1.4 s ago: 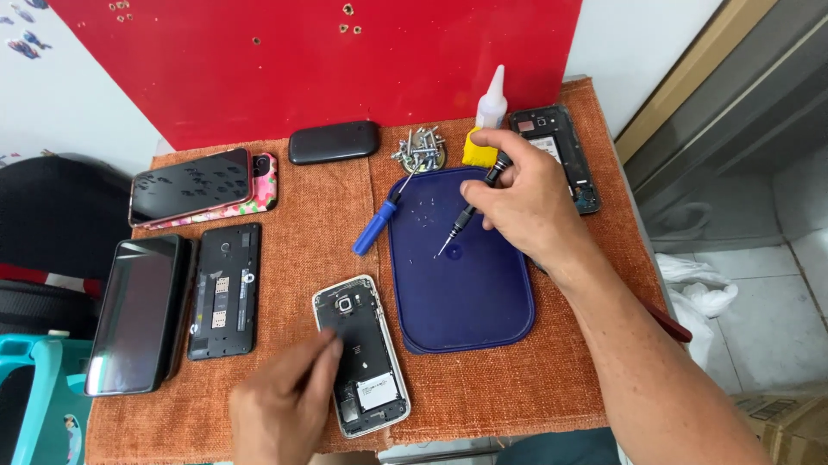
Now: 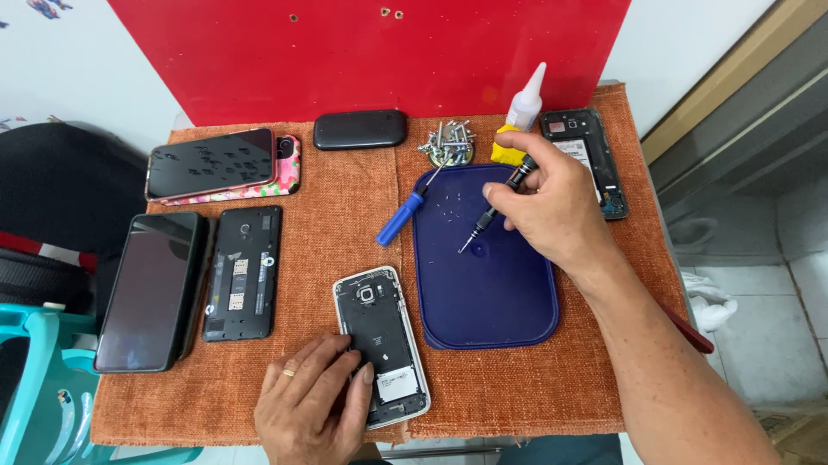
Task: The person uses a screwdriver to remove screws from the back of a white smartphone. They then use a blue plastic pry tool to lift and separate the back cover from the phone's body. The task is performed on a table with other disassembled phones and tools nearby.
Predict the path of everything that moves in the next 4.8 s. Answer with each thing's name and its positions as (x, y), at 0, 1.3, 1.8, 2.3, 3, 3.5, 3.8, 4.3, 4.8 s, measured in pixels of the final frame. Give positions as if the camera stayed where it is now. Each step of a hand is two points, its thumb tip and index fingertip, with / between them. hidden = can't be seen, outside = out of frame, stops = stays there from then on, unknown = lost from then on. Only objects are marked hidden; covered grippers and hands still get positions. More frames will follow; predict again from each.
black precision screwdriver: (494, 209) (412, 256) (409, 259) (408, 258) (380, 251) hidden hidden hidden hidden
left hand: (370, 361)/(362, 356) (366, 376)/(356, 375) (364, 374)/(357, 374) (366, 373)/(358, 372) (371, 371)/(366, 369) (369, 370)/(362, 367) (370, 369)/(365, 369) (381, 368)/(371, 356) (380, 367)/(370, 358)
right hand: (490, 188)/(492, 140) (397, 240)/(410, 199) (395, 242)/(407, 200) (393, 245)/(403, 203) (350, 264)/(343, 212) (342, 294)/(290, 275) (334, 289)/(296, 269) (338, 286)/(309, 274) (334, 278)/(320, 279)

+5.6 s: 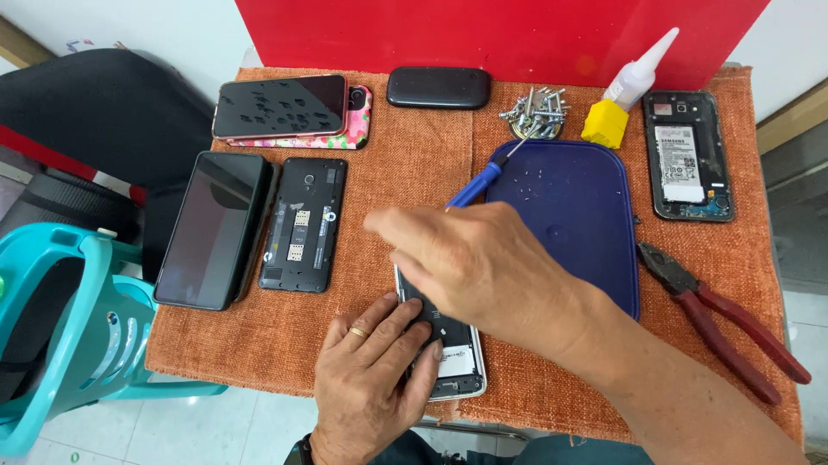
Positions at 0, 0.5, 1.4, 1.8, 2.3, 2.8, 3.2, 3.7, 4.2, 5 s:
right hand: (402, 238)/(386, 233) (400, 253)/(358, 235) (402, 258)/(369, 245) (418, 253)/(386, 230) (410, 245)/(388, 226) (409, 242)/(375, 220) (410, 246)/(374, 235) (406, 264)/(380, 218) (411, 254)/(360, 225) (418, 257)/(371, 229)

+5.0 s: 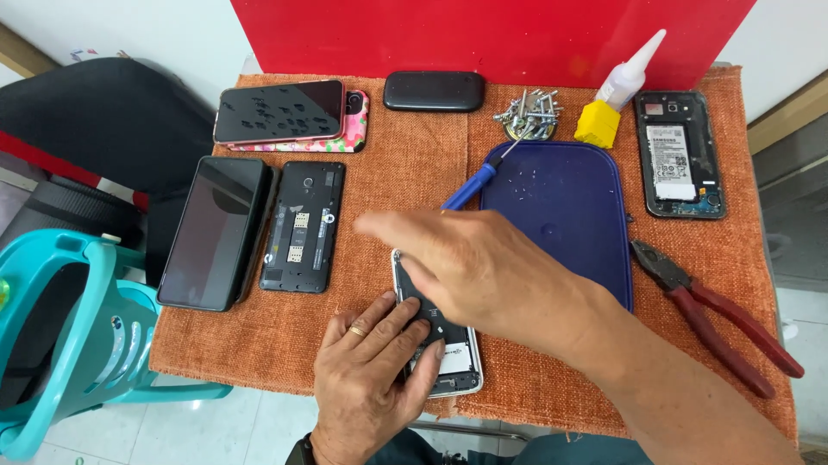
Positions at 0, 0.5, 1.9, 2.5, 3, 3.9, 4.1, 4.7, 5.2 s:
left hand: (441, 338)/(429, 329) (440, 339)/(428, 328) (441, 338)/(429, 329) (450, 347)/(428, 326) stops
right hand: (413, 257)/(366, 229) (404, 247)/(381, 217) (410, 247)/(380, 224) (409, 257)/(361, 240) (410, 255)/(365, 241) (406, 254)/(369, 244) (415, 255)/(373, 239) (411, 263)/(368, 257) (411, 251)/(374, 241)

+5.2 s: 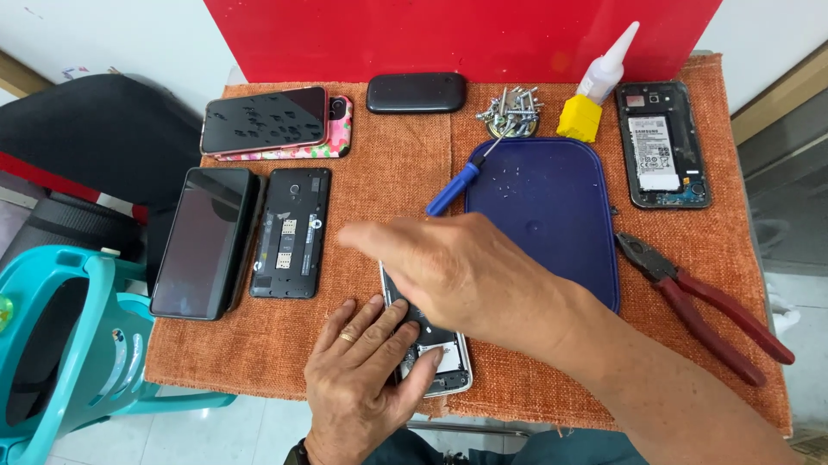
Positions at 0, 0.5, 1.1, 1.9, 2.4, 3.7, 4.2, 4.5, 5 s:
right hand: (391, 253)/(352, 245) (390, 259)/(344, 247) (385, 253)/(357, 230) (388, 254)/(346, 243) (396, 254)/(350, 233) (398, 260)/(346, 239) (388, 249)/(372, 224) (389, 253)/(369, 226) (390, 261)/(352, 245)

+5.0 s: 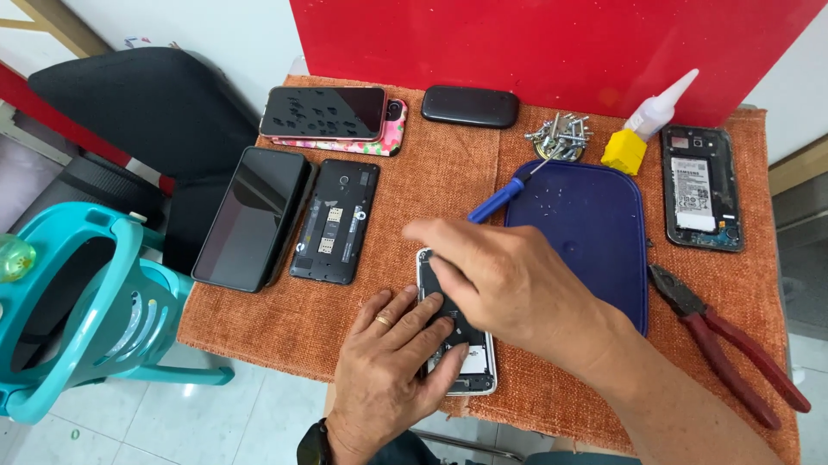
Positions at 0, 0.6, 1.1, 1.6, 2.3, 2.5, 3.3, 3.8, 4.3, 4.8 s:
right hand: (440, 257)/(411, 237) (436, 251)/(415, 232) (444, 248)/(412, 229) (449, 253)/(409, 226) (451, 260)/(415, 206) (440, 259)/(415, 207) (442, 243)/(414, 222) (433, 253)/(411, 227) stops

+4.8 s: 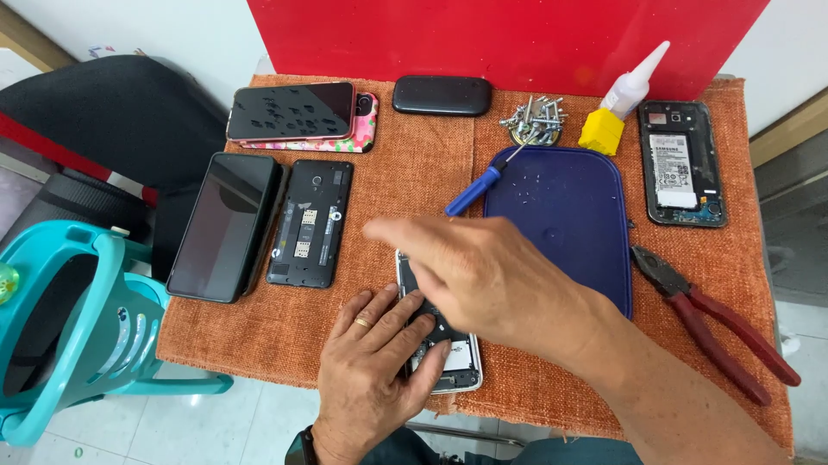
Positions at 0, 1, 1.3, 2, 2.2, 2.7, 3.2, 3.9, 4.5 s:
right hand: (422, 255)/(376, 233) (409, 250)/(383, 221) (413, 246)/(385, 221) (419, 252)/(378, 214) (409, 249)/(385, 211) (412, 250)/(384, 218) (415, 254)/(377, 224) (409, 256)/(370, 224) (414, 265)/(362, 238)

